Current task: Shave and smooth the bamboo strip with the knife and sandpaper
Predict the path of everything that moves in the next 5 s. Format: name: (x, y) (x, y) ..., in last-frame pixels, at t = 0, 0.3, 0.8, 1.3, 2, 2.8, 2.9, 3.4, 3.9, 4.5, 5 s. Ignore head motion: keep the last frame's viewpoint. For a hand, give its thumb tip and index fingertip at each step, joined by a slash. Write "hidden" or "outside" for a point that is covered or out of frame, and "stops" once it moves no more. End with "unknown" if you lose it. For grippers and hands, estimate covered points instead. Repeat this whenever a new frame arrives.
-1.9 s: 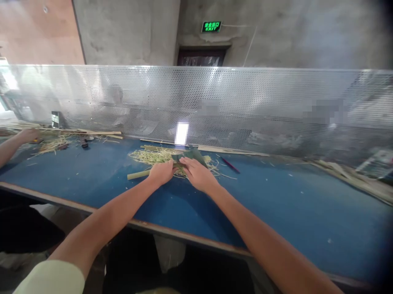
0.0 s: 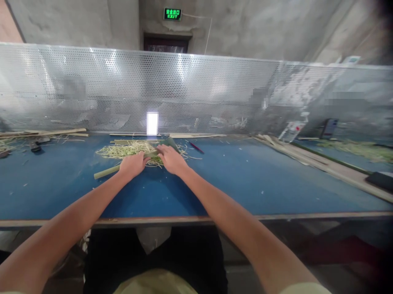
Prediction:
sandpaper sheet, brown with green back: (167, 147) (172, 146) (176, 143) (163, 148) (174, 144) (166, 145) (177, 139) (160, 146) (165, 143) (158, 150) (168, 143)

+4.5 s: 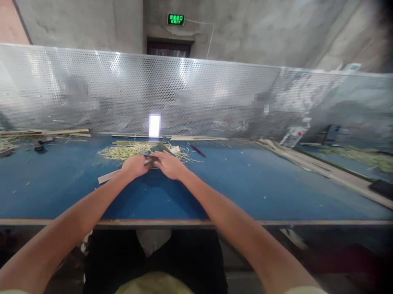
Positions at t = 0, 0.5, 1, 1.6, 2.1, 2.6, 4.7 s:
sandpaper sheet, brown with green back: (160, 152) (170, 145) (174, 149) (166, 147) (178, 142) (176, 144) (166, 158)
left hand: (153, 162)/(146, 164) (153, 161)/(145, 164) (152, 163)/(144, 165) (153, 161)/(144, 162) (152, 161)/(144, 163) (152, 161)/(143, 163) (150, 124)/(156, 116)
right hand: (157, 158)/(152, 151) (161, 154)/(156, 147) (163, 154)/(159, 149) (161, 154)/(156, 148) (166, 152)/(161, 145) (164, 152)/(160, 146) (157, 124)/(153, 116)

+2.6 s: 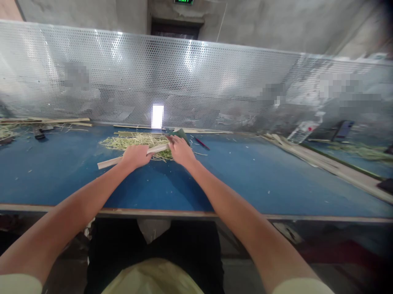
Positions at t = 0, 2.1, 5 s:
sandpaper sheet, brown with green back: (179, 136) (169, 150) (169, 150)
left hand: (154, 153)/(146, 154) (154, 114)/(161, 105) unknown
right hand: (167, 144)/(163, 138) (162, 114)/(157, 106) unknown

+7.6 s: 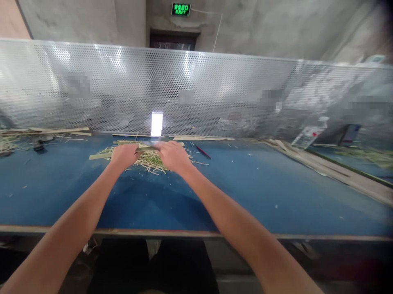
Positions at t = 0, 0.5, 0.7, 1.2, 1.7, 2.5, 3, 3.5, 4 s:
flat bamboo strip: (127, 153) (124, 152) (125, 151) (130, 154) (128, 154) (125, 153) (125, 151) (129, 153) (136, 147)
sandpaper sheet, brown with green back: (159, 147) (162, 144) (161, 142) (158, 150) (155, 146) (163, 143) (175, 143) (166, 147) (173, 145)
left hand: (142, 150)/(136, 153) (139, 151)/(133, 152) (140, 150)/(135, 152) (143, 154)/(138, 154) (142, 149)/(136, 151) (141, 149)/(134, 152) (138, 150)/(133, 151) (139, 156)/(128, 155) (137, 150)/(123, 159)
right hand: (158, 149)/(153, 144) (161, 155)/(157, 149) (158, 157)/(151, 143) (156, 156)/(150, 148) (158, 153)/(151, 143) (157, 153)/(152, 143) (169, 147)/(166, 139) (170, 144)/(166, 150) (177, 139)/(173, 141)

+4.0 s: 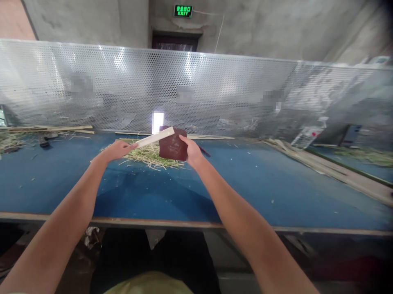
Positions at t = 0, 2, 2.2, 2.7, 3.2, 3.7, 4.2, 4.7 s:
flat bamboo strip: (138, 144) (125, 147) (126, 146) (125, 143) (124, 142) (126, 140) (128, 138) (132, 138)
sandpaper sheet, brown with green back: (173, 143) (171, 147) (171, 151) (171, 150) (171, 151) (168, 149) (161, 142) (162, 142)
left hand: (138, 147)/(125, 155) (137, 147)/(117, 150) (136, 146)/(117, 149) (135, 144)/(121, 147) (136, 144)/(123, 144) (134, 141)/(123, 142) (155, 144)/(152, 139) (157, 145)/(157, 145)
right hand: (178, 136)/(174, 138) (172, 141)/(171, 147) (170, 146)/(170, 147) (171, 145)/(168, 145) (171, 144)/(168, 146) (166, 145)/(167, 145) (158, 146)/(158, 145) (159, 145)/(159, 146)

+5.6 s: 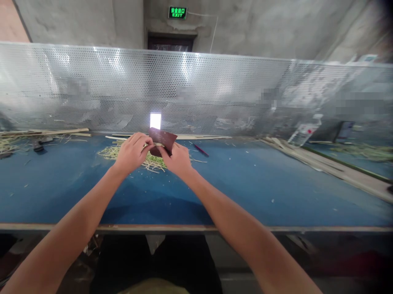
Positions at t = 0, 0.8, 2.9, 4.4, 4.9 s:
flat bamboo strip: (134, 141) (146, 129) (114, 143) (126, 156) (125, 150)
sandpaper sheet, brown with green back: (162, 142) (178, 138) (165, 148) (153, 162) (163, 159)
left hand: (152, 144)/(151, 146) (141, 147)/(138, 148) (53, 143)/(70, 145) (72, 133)/(83, 141) (65, 135)/(76, 141)
right hand: (159, 146)/(159, 146) (178, 133)/(178, 134) (171, 137)/(164, 138) (153, 164)/(152, 156) (160, 158)/(158, 153)

